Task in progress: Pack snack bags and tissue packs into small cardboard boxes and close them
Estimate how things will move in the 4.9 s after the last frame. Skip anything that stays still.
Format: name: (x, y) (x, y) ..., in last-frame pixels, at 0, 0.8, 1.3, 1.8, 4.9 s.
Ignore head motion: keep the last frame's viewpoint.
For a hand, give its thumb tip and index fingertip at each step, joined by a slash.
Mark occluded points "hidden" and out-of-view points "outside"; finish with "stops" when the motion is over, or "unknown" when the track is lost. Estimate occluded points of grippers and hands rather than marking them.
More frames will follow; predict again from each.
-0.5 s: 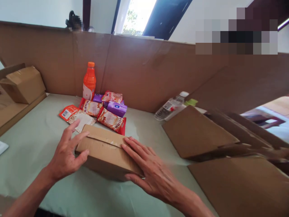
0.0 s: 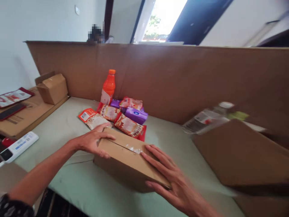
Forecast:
small cardboard box: (129, 162) (28, 118) (29, 107) (19, 106) (19, 106)
small cardboard box: (235, 154) (235, 154) (235, 154) (235, 154) (126, 150)
orange and beige nut pouch: (94, 119) (94, 119) (94, 119) (94, 119) (70, 143)
left hand: (110, 164)/(115, 142) (24, 127)/(21, 114) (23, 111)/(17, 105) (55, 126)/(49, 109) (61, 137)/(62, 133)
right hand: (147, 178)/(141, 154) (106, 144)/(105, 137) (102, 153)/(101, 150) (99, 152)/(96, 147) (132, 171)/(136, 173)

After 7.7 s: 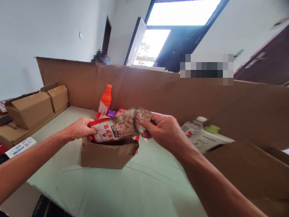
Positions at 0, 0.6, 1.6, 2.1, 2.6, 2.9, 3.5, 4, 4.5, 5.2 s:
small cardboard box: (108, 152) (108, 152) (108, 152) (108, 152) (110, 141) (108, 144) (109, 146) (108, 145) (107, 148) (72, 133)
orange and beige nut pouch: (120, 126) (112, 123) (105, 137) (105, 137) (105, 137) (105, 137) (105, 137) (105, 137) hidden hidden
left hand: (99, 133)/(100, 132) (92, 123)/(91, 126) (85, 130)/(85, 132) (75, 145)/(78, 147) (90, 155)/(89, 139) (90, 147)/(90, 148) (91, 156)/(92, 154) (89, 140)/(89, 126) (92, 149)/(94, 139) (65, 138)/(63, 129)
right hand: (139, 120)/(142, 127) (129, 120)/(130, 121) unknown

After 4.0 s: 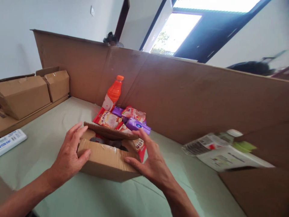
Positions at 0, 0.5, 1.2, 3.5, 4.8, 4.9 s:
small cardboard box: (111, 156) (107, 157) (65, 131) (69, 93) stops
cardboard box with clear tape: hidden hidden hidden (167, 216) (125, 173) (124, 173)
red snack bag: (136, 142) (136, 142) (136, 142) (136, 142) (145, 138) (170, 125)
left hand: (86, 146)/(87, 128) (89, 157)/(92, 142) (58, 137)/(55, 126) (100, 193)/(99, 143) (94, 176)/(100, 135) unknown
right hand: (126, 157)/(135, 132) (129, 173)/(127, 148) (89, 124)/(90, 115) outside (151, 133)/(148, 134) (180, 130)/(180, 130)

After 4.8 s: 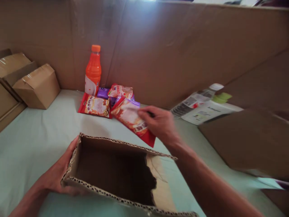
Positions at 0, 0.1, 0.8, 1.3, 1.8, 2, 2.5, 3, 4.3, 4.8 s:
cardboard box with clear tape: (117, 175) (117, 175) (115, 178) (117, 172) (119, 178) (119, 179) (112, 179) (93, 166) (8, 117) (8, 117)
small cardboard box: (246, 142) (246, 142) (246, 142) (246, 142) (246, 142) (246, 142) (246, 142) (246, 142) (246, 142) (266, 139)
red snack bag: (133, 119) (158, 100) (88, 167) (108, 171) (108, 171) (108, 171) hidden hidden hidden hidden
right hand: (138, 113)/(136, 113) (170, 104)/(169, 103) (118, 169)/(110, 177) (176, 190)/(152, 170) (159, 205)/(144, 183) (162, 200)/(150, 180) (144, 184)/(130, 168) (111, 142)/(110, 131) (78, 142)/(74, 140) (266, 121)/(273, 114)

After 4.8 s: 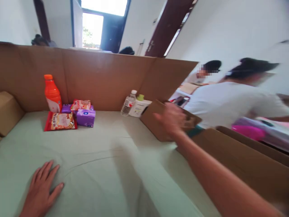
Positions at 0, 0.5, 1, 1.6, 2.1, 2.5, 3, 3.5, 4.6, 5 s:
small cardboard box: (163, 122) (131, 140) (80, 170) (77, 170) (72, 171) (69, 174) (63, 174) (62, 183) (90, 164) outside
purple tissue pack: (86, 118) (86, 118) (86, 118) (85, 121) (77, 139) (63, 170) (72, 169) (72, 169) hidden hidden
left hand: (59, 183)/(58, 167) (67, 190)/(61, 164) (48, 209)/(37, 156) (44, 200)/(39, 154) (44, 200)/(41, 153) (42, 206)/(41, 154) (41, 203)/(38, 157) (43, 186)/(43, 166) (77, 175)/(73, 148) (5, 194)/outside

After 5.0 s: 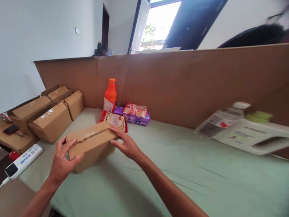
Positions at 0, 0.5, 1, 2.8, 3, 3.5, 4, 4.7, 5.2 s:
small cardboard box: (92, 146) (88, 110) (88, 106) (84, 107) stops
open cardboard box: hidden hidden hidden outside outside (147, 192) (137, 175) (127, 159) (124, 161)
red snack bag: (114, 121) (114, 121) (114, 121) (114, 121) (114, 121) (114, 121) (114, 121) (145, 96) (116, 151)
left hand: (81, 152)/(77, 140) (85, 113)/(78, 109) (87, 107)/(79, 104) outside/(137, 185) (122, 210)/(108, 156) (107, 202)/(102, 149) unknown
right hand: (111, 140)/(110, 128) (98, 142)/(95, 138) (98, 141)/(95, 140) outside outside (200, 193)/(179, 182) (134, 126)/(132, 123) (172, 104)/(170, 100) (140, 157)/(147, 170)

